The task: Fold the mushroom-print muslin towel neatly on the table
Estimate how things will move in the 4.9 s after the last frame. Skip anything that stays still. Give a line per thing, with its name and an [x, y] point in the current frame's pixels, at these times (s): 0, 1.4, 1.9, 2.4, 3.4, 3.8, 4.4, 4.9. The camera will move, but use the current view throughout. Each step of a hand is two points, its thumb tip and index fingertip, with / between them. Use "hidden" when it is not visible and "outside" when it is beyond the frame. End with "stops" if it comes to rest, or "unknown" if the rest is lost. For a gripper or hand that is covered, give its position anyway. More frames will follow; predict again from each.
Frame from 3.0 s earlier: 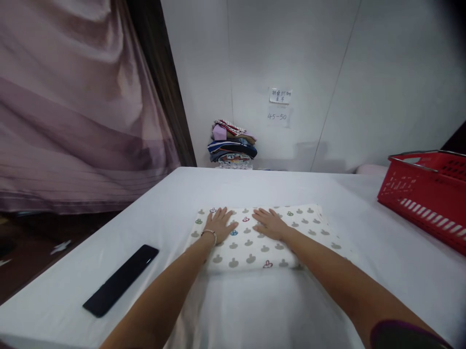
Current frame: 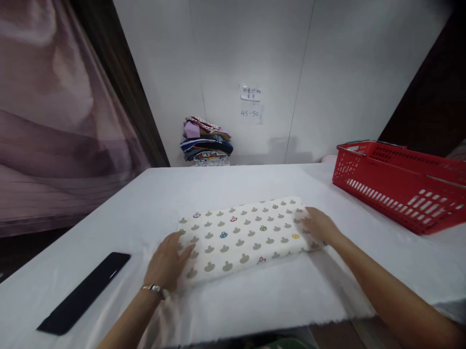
white mushroom-print muslin towel: [248, 238] [249, 236] [249, 236] [249, 236] [213, 238] [209, 240] [209, 251] [208, 248]
left hand: [192, 244]/[183, 233] [185, 237]/[178, 232] [184, 246]/[175, 259] [185, 245]/[185, 247] [177, 248]/[182, 249] [166, 242]/[184, 248] [177, 256]/[177, 245] [177, 259]/[177, 243]
right hand: [301, 220]/[302, 211] [310, 218]/[313, 223] [313, 221]/[313, 221] [312, 220]/[310, 221] [183, 263]/[176, 256] [165, 256]/[170, 236] [202, 211]/[201, 207] [198, 212]/[196, 211]

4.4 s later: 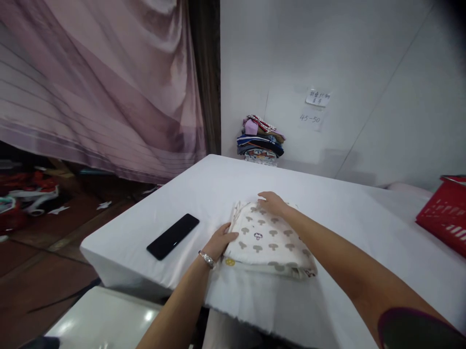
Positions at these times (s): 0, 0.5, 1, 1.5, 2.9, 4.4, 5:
white mushroom-print muslin towel: [266, 239] [267, 238] [266, 240] [264, 237] [272, 242] [275, 255] [307, 254]
left hand: [239, 233]/[234, 223] [239, 235]/[234, 222] [237, 238]/[237, 223] [238, 238]/[240, 225] [242, 244]/[224, 228] [246, 253]/[245, 248] [253, 264]/[243, 246]
right hand: [260, 201]/[257, 197] [255, 201]/[252, 199] [250, 205]/[250, 194] [269, 214]/[265, 203] [322, 274]/[315, 248] [291, 244]/[283, 240] [402, 269]/[396, 262]

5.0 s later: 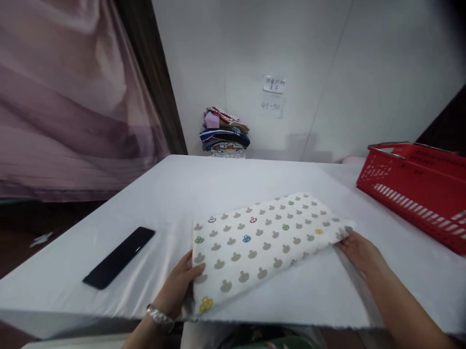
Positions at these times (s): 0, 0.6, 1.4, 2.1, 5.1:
white mushroom-print muslin towel: [267, 239] [256, 244] [259, 241] [250, 134] [247, 217]
left hand: [210, 266]/[204, 249] [212, 215]/[201, 215] [216, 211]/[219, 213] [180, 124]/[177, 118] unknown
right hand: [344, 231]/[340, 226] [295, 206]/[281, 194] [298, 204]/[288, 196] [336, 126]/[335, 121] [313, 210]/[317, 196]

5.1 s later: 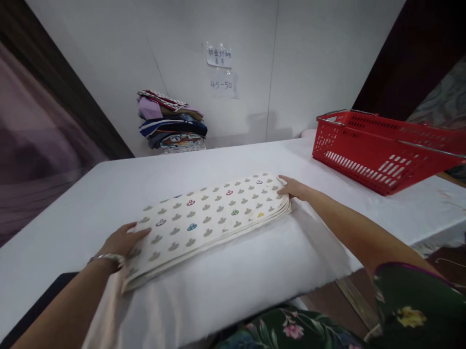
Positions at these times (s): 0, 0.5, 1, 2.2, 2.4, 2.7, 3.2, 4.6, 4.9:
right hand: [277, 191]/[280, 175] [280, 194]/[282, 179] [281, 196]/[282, 184] [282, 197]/[282, 185] [282, 200]/[282, 187] [284, 200]/[283, 188] [286, 203]/[284, 190] [255, 226]/[249, 226] [253, 222]/[249, 223]

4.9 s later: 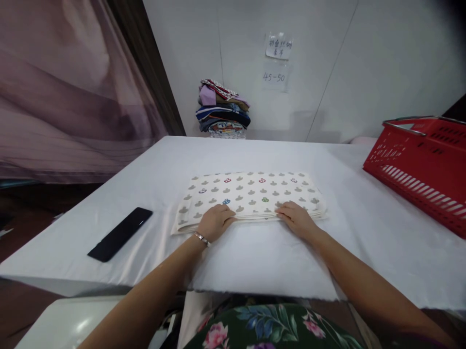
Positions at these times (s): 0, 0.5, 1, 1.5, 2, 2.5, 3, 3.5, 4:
left hand: [235, 218]/[235, 217] [232, 218]/[233, 217] [230, 216]/[232, 218] [229, 218]/[235, 220] [238, 219]/[238, 220] [236, 215]/[237, 220] [237, 222]/[238, 224] [227, 224]/[234, 219] [194, 232]/[203, 221]

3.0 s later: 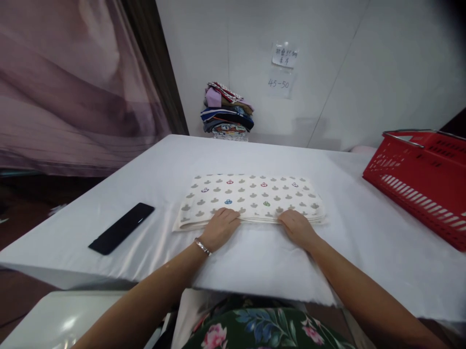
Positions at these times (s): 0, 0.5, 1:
left hand: [239, 222]/[240, 224] [229, 223]/[236, 219] [196, 229]/[205, 219]

